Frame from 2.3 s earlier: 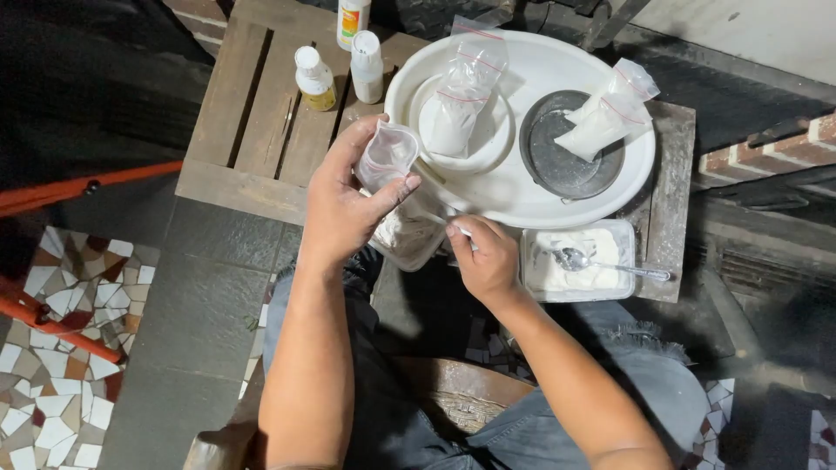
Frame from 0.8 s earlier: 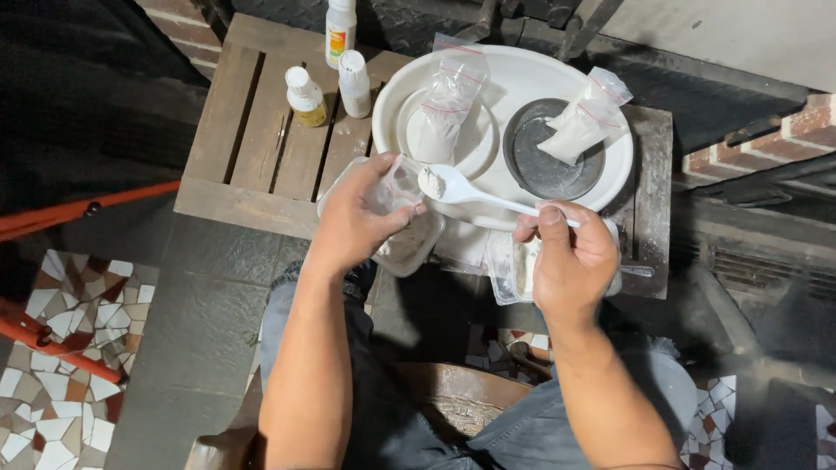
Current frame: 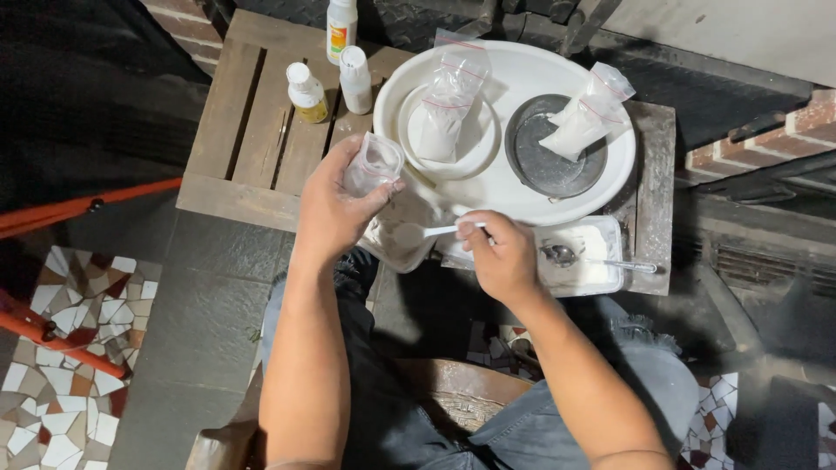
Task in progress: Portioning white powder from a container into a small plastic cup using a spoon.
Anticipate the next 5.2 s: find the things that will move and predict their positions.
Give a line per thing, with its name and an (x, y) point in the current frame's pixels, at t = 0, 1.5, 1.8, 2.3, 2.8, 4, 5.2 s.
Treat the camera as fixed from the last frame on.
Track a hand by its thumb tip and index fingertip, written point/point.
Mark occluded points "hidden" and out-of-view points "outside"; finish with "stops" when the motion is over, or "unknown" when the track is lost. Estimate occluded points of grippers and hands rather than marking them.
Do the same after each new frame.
small clear zip bag: (374, 166) (385, 180) (407, 201) (361, 160) (369, 161) (355, 157) (359, 157)
white plastic spoon: (440, 231) (488, 201) (481, 201) (452, 206) (421, 220) (458, 200) (445, 220)
left hand: (410, 183)/(375, 137) (412, 206)/(387, 156) (425, 230)/(412, 173) (394, 183)/(362, 140) (402, 185)/(369, 141) (386, 172)/(348, 136) (394, 174)/(349, 135)
right hand: (463, 221)/(458, 224) (547, 190)/(534, 193) (522, 202)/(511, 208) (497, 214)/(486, 210) (445, 219)/(442, 213) (498, 204)/(489, 198) (461, 224)/(457, 223)

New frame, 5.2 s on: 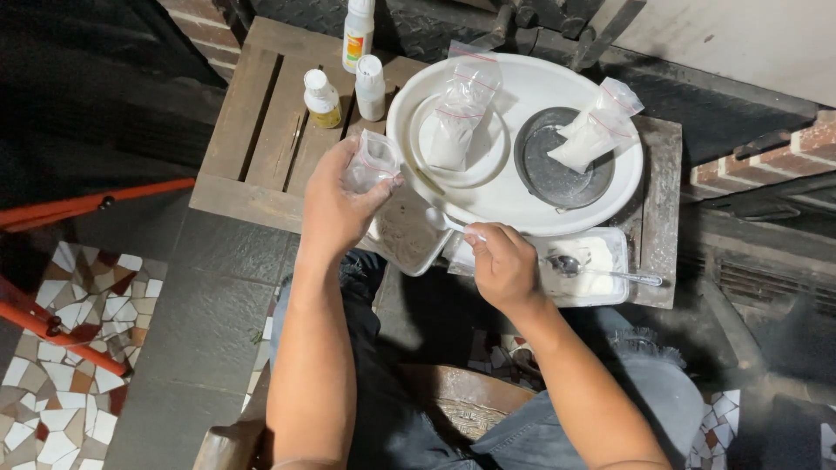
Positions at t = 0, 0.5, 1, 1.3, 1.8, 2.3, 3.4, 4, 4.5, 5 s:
small clear zip bag: (374, 162) (376, 164) (380, 172) (404, 197) (396, 191) (381, 169) (378, 169) (415, 205) (369, 157) (354, 156)
white plastic spoon: (456, 226) (460, 223) (480, 215) (500, 206) (481, 216) (444, 223) (461, 219) (467, 215) (471, 210) (429, 233)
left hand: (408, 179)/(365, 140) (397, 183)/(361, 144) (400, 194)/(370, 149) (413, 224)/(402, 176) (410, 213)/(393, 168) (405, 191)/(373, 148) (399, 189)/(367, 148) (424, 231)/(417, 181) (406, 176)/(371, 136) (375, 154)/(358, 131)
right hand: (471, 230)/(468, 229) (486, 217)/(477, 223) (522, 211)/(511, 213) (553, 211)/(540, 210) (524, 232)/(514, 232) (472, 220)/(464, 222) (500, 214)/(490, 211) (497, 228)/(491, 225) (510, 222)/(500, 218) (454, 233)/(442, 232)

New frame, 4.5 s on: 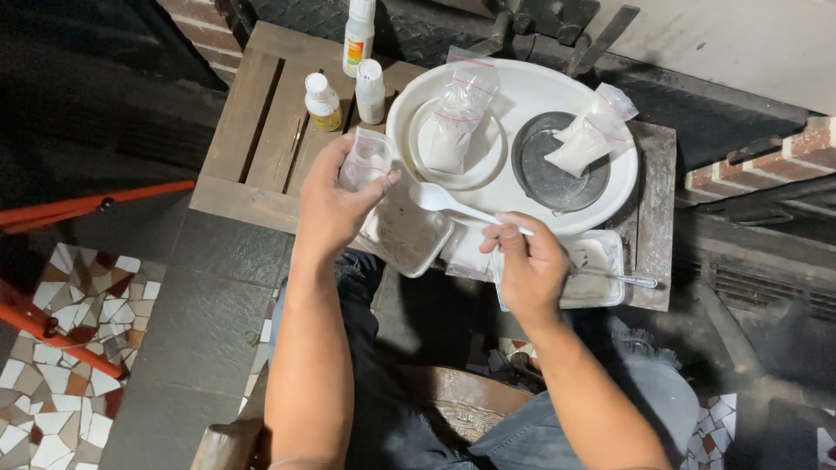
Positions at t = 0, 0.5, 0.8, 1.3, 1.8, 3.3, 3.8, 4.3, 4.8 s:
small clear zip bag: (368, 159) (354, 159) (358, 156) (375, 171) (417, 206) (383, 179) (418, 207) (394, 188) (397, 188)
white plastic spoon: (469, 211) (428, 235) (430, 235) (486, 205) (447, 225) (480, 213) (447, 226) (451, 224) (445, 231)
left hand: (405, 178)/(370, 139) (375, 156)/(358, 134) (387, 161)/(363, 132) (407, 194)/(374, 151) (424, 232)/(414, 182) (395, 201)/(371, 160) (426, 233)/(417, 186) (412, 210)/(393, 167) (414, 213)/(395, 167)
right hand: (507, 224)/(497, 219) (453, 235)/(441, 234) (458, 233)/(448, 230) (540, 212)/(525, 202) (473, 239)/(464, 232) (530, 209)/(518, 206) (473, 240)/(465, 238) (481, 220)/(472, 222) (472, 226)/(462, 231)

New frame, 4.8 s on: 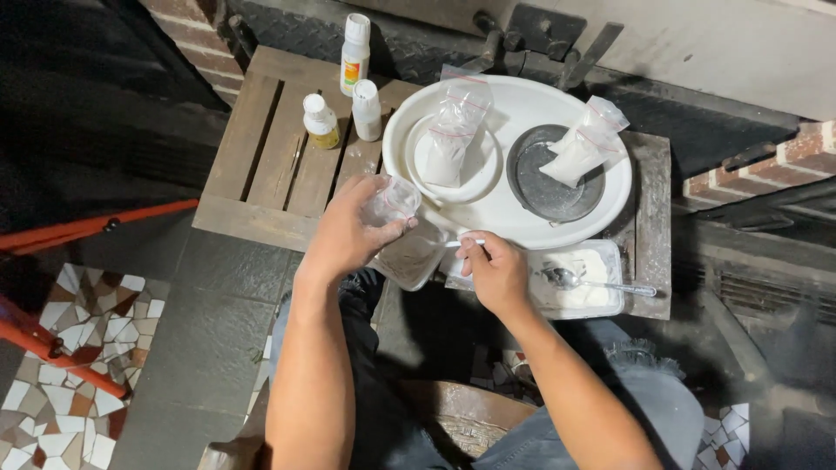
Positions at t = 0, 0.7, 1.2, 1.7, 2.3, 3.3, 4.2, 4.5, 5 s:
small clear zip bag: (393, 202) (390, 201) (412, 217) (374, 185) (376, 184) (408, 215) (386, 197) (385, 197) (390, 208)
white plastic spoon: (443, 243) (482, 223) (477, 222) (446, 231) (436, 244) (457, 231) (439, 247) (444, 248) (484, 224)
left hand: (410, 226)/(391, 182) (406, 223)/(386, 182) (425, 245)/(411, 194) (396, 205)/(370, 166) (399, 206)/(370, 159) (415, 242)/(408, 195) (401, 219)/(382, 178) (401, 219)/(382, 178) (401, 233)/(389, 190)
right hand: (469, 238)/(460, 243) (526, 219)/(514, 218) (511, 229)/(500, 228) (477, 233)/(468, 227) (462, 243)/(451, 245) (493, 245)/(480, 246) (456, 247)/(455, 249) (467, 236)/(460, 246) (537, 220)/(521, 220)

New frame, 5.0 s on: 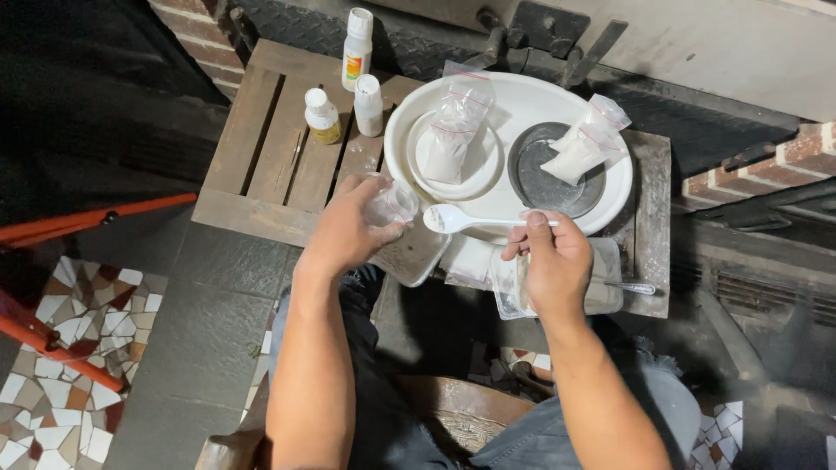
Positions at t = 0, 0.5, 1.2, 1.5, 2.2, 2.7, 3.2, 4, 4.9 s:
small clear zip bag: (392, 204) (409, 213) (385, 188) (384, 188) (390, 201) (385, 203) (359, 173) (363, 179) (379, 231)
white plastic spoon: (486, 221) (455, 234) (427, 249) (426, 251) (487, 211) (464, 222) (417, 229) (455, 230) (475, 251)
left hand: (402, 228)/(391, 185) (417, 239)/(412, 193) (399, 210)/(381, 167) (398, 211)/(378, 166) (399, 227)/(386, 182) (399, 226)/(387, 182) (380, 191)/(348, 148) (385, 201)/(350, 157) (398, 247)/(362, 208)
right hand: (539, 218)/(523, 217) (483, 247)/(476, 246) (448, 247)/(439, 248) (455, 243)/(448, 243) (535, 214)/(527, 209) (506, 235)/(494, 229) (439, 230)/(431, 231) (499, 235)/(492, 228) (530, 266)/(518, 255)

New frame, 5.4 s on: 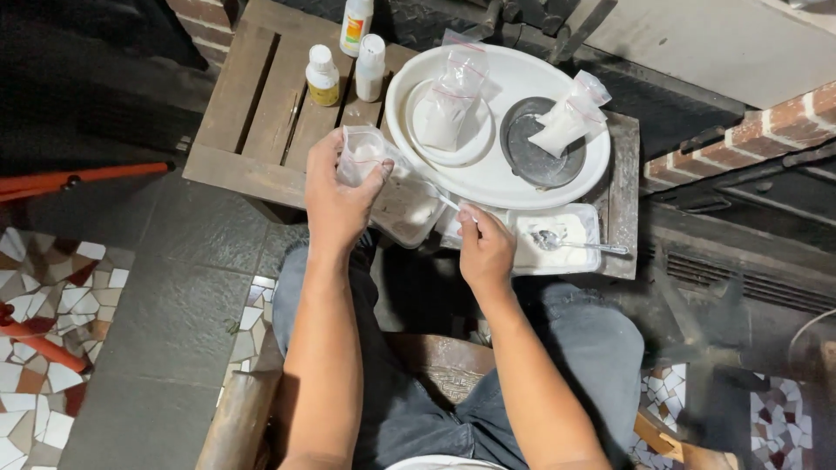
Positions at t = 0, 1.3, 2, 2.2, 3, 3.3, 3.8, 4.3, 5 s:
small clear zip bag: (362, 154) (394, 173) (335, 146) (336, 147) (370, 158) (390, 169) (376, 161) stops
white plastic spoon: (444, 200) (447, 185) (430, 192) (424, 195) (462, 184) (447, 182) (458, 206) (438, 219) (448, 216)
left hand: (388, 162)/(345, 133) (414, 194)/(385, 149) (368, 152)/(318, 125) (367, 152)/(320, 125) (394, 169)/(355, 135) (418, 187)/(386, 146) (404, 174)/(368, 140) stops
right hand: (466, 213)/(463, 205) (474, 193)/(466, 190) (451, 204)/(445, 202) (439, 202)/(435, 199) (507, 197)/(499, 188) (478, 188)/(469, 188) (482, 219)/(477, 214) (459, 212)/(457, 219) (485, 212)/(474, 212)

